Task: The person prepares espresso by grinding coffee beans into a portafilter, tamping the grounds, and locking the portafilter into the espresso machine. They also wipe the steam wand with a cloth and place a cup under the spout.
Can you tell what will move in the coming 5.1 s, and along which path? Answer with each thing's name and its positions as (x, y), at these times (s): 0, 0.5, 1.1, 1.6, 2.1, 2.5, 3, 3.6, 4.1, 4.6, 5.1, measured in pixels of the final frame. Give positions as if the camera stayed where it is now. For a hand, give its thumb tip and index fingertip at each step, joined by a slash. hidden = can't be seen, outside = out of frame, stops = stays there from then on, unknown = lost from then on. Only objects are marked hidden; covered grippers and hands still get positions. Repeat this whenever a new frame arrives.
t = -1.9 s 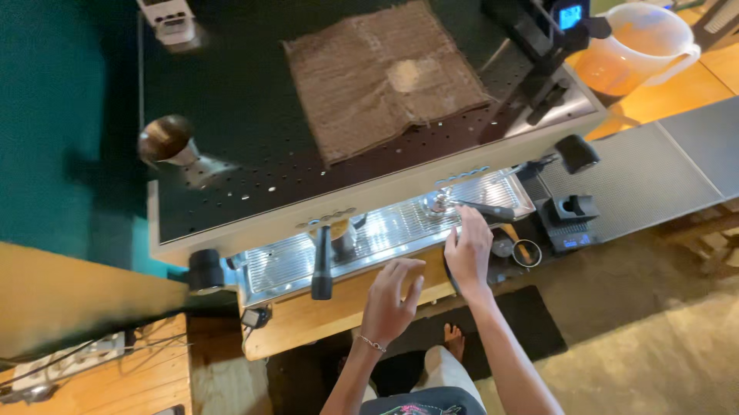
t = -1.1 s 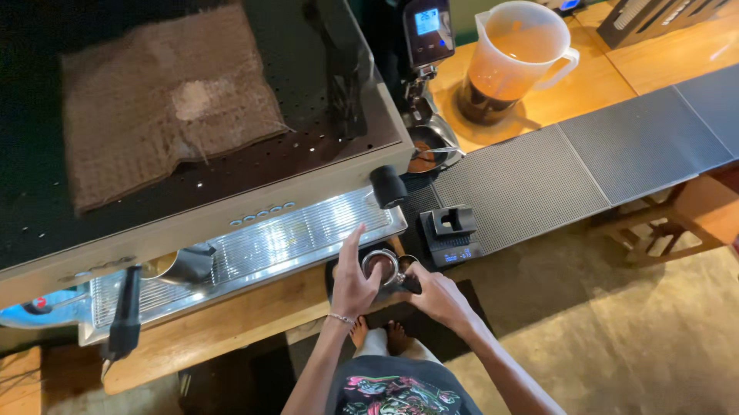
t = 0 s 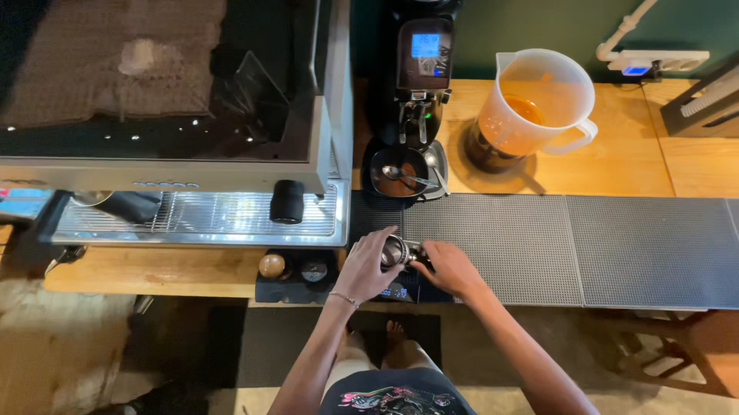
steel portafilter with black handle: (411, 254) (416, 259) (416, 259) (416, 259) (416, 258) (414, 261) (415, 160) (413, 133) (414, 140) (410, 147) (410, 147)
left hand: (401, 270)/(396, 228) (375, 259)/(374, 239) (362, 275)/(366, 258) (362, 275)/(367, 257) (366, 264)/(371, 244) (375, 241)/(379, 221) (377, 182)/(387, 172) (382, 177)/(387, 168) (383, 202)/(386, 193) (367, 256)/(370, 244) (316, 279)/(325, 265)
right hand: (411, 263)/(424, 253) (416, 318)/(410, 293) (429, 277)/(434, 282) (429, 277)/(437, 275) (433, 271)/(434, 252) (434, 274)/(430, 258) (408, 182)/(424, 180) (404, 152)/(409, 155) (407, 159)/(414, 157) (424, 244)/(426, 233) (365, 278)/(362, 268)

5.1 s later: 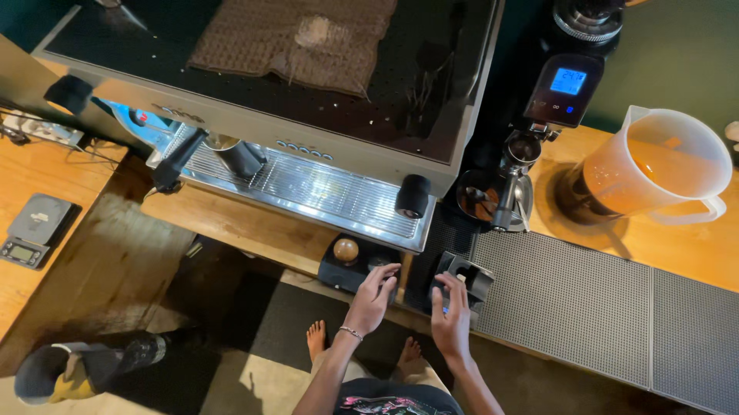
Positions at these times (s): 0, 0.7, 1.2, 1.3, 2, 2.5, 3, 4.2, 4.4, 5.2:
left hand: (392, 277)/(401, 265) (314, 260)/(322, 257) (325, 268)/(330, 267) (324, 266)/(330, 266) (324, 268)/(330, 266) (326, 265)/(332, 262) (326, 265)/(332, 262) (267, 275)/(276, 270) (254, 276)/(264, 271) (351, 284)/(358, 283)
right hand: (438, 290)/(436, 279) (379, 277)/(384, 269) (395, 279)/(396, 276) (395, 279)/(395, 277) (385, 281)/(383, 279) (389, 280)/(386, 278) (389, 279)/(386, 278) (294, 278)/(293, 280) (283, 274)/(281, 275) (367, 288)/(364, 286)

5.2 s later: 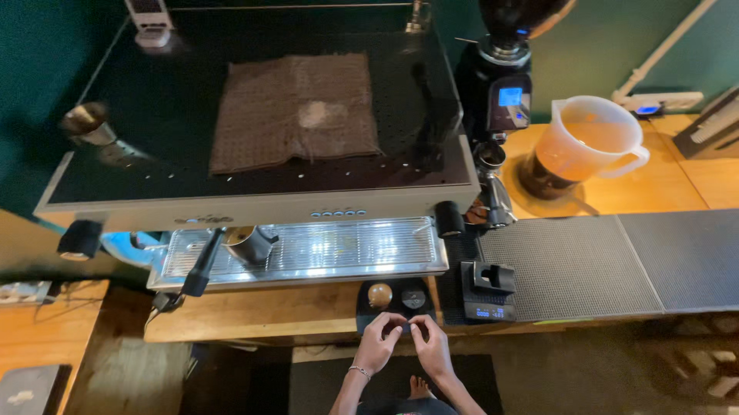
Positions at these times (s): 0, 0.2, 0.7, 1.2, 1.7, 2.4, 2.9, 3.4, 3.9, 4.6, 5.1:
left hand: (400, 327)/(406, 323) (412, 327)/(418, 325) (410, 324)/(416, 320) (379, 316)/(384, 312) stops
right hand: (413, 326)/(409, 325) (426, 327)/(422, 326) (430, 321)/(426, 320) (422, 308)/(418, 307) stops

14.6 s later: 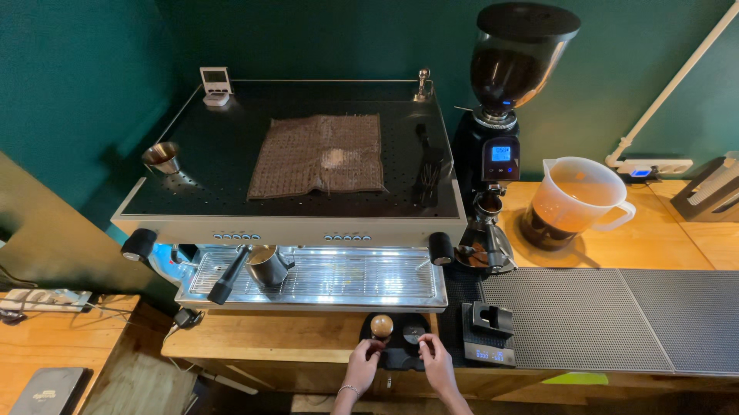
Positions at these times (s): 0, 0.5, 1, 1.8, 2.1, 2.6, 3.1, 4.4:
spouted portafilter with black handle: (233, 271) (233, 271) (233, 271) (233, 271) (233, 271) (233, 271) (233, 271) (217, 261)
small steel pitcher: (268, 265) (268, 265) (268, 265) (268, 265) (268, 265) (268, 267) (287, 266) (288, 275)
left hand: (379, 351)/(385, 348) (378, 351)/(385, 348) (378, 351)/(385, 348) (276, 329)/(276, 315) (258, 293)/(236, 274) (266, 275)/(242, 255) (292, 282)/(271, 261) (167, 385)/(169, 372)
right hand: (422, 341)/(417, 342) (421, 342)/(418, 342) (421, 342)/(418, 342) (307, 323)/(303, 316) (288, 284)/(305, 263) (294, 262)/(295, 252) (321, 260)/(322, 255) (217, 249)/(221, 257)

